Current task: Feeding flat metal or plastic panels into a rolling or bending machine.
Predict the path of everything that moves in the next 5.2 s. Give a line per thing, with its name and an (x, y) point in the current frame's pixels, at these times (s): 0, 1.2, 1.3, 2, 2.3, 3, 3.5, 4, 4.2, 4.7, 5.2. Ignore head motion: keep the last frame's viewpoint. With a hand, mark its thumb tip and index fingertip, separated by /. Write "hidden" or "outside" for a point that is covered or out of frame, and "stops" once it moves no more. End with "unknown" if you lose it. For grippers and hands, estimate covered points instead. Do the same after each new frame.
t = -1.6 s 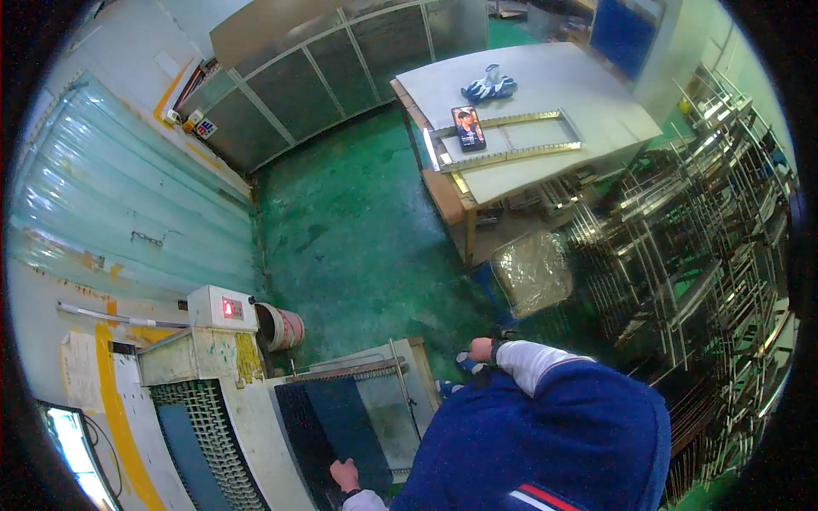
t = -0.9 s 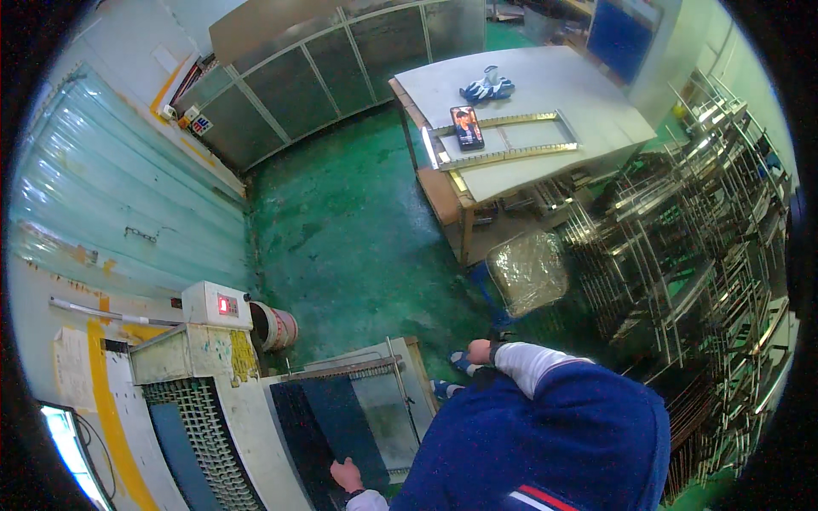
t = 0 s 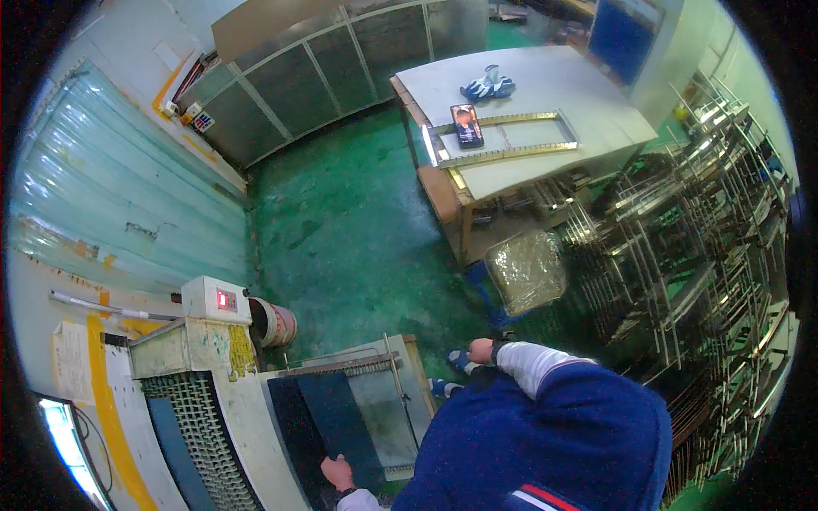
blue flat panel: (330, 425) (218, 492) (214, 488) (199, 465) stops
left hand: (340, 459)/(329, 459) (274, 503)/(271, 496) (268, 499)/(265, 493) (245, 475)/(251, 460) (264, 464)/(277, 458) (335, 457)/(321, 456) (337, 454)/(330, 454) stops
right hand: (468, 357)/(475, 357) (462, 345)/(464, 343) (465, 344)/(466, 342) (459, 348)/(463, 345) (459, 351)/(465, 347) (456, 356)/(462, 355) (468, 347)/(472, 348) stops

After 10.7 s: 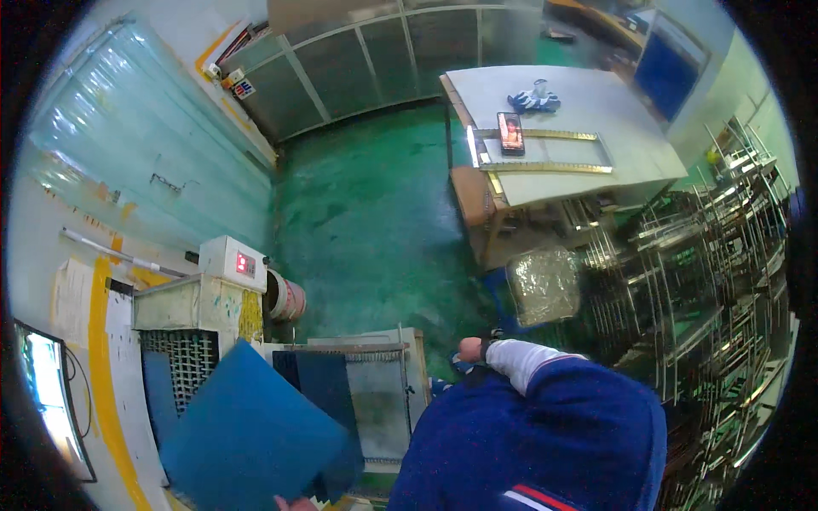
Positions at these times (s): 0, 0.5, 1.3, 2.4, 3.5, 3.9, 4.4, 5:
blue flat panel: (251, 432) (185, 459) (215, 423) (157, 444) (189, 437) stops
left hand: (292, 498)/(285, 496) (285, 473)/(285, 467) (243, 449)/(249, 438) (240, 446)/(244, 438) (286, 436)/(291, 437) (320, 440)/(308, 437) (327, 439)/(319, 440) (329, 439)/(321, 440)
right hand: (461, 358)/(467, 355) (470, 352)/(479, 351) (466, 354)/(474, 353) (477, 349)/(482, 350) (469, 356)/(477, 357) (465, 357)/(472, 356) (474, 358)/(478, 355) (475, 361)/(483, 359)

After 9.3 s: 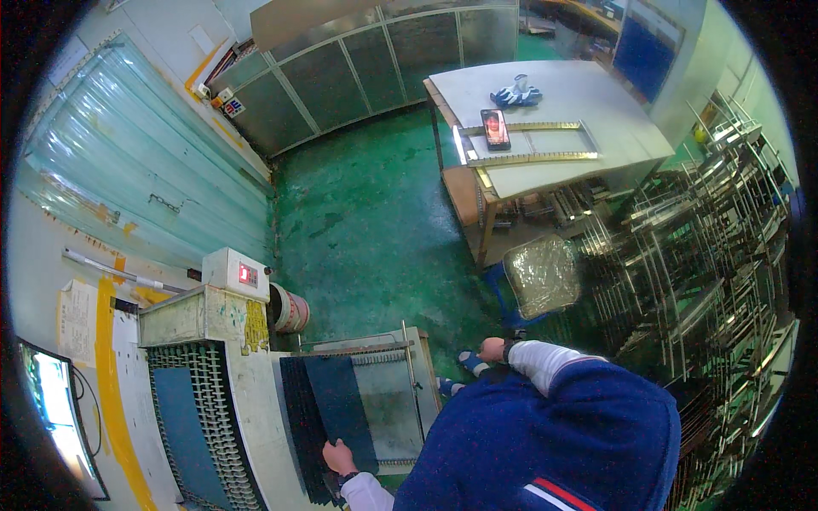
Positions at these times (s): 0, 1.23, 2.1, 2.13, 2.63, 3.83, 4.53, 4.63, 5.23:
blue flat panel: (337, 411) (337, 407) (302, 420) (298, 425) (209, 473) (180, 442) (202, 424) stops
left hand: (339, 442)/(331, 444) (339, 441)/(331, 445) (310, 475)/(303, 477) (306, 481)/(301, 483) outside/(290, 507) (248, 453)/(255, 443) (297, 445)/(300, 443) (320, 443)/(314, 441) (333, 449)/(324, 448)
right hand: (479, 358)/(487, 356) (478, 356)/(486, 355) (473, 358)/(477, 355) (471, 359)/(475, 355) (459, 350)/(463, 349) (474, 346)/(475, 343) (466, 350)/(475, 348) stops

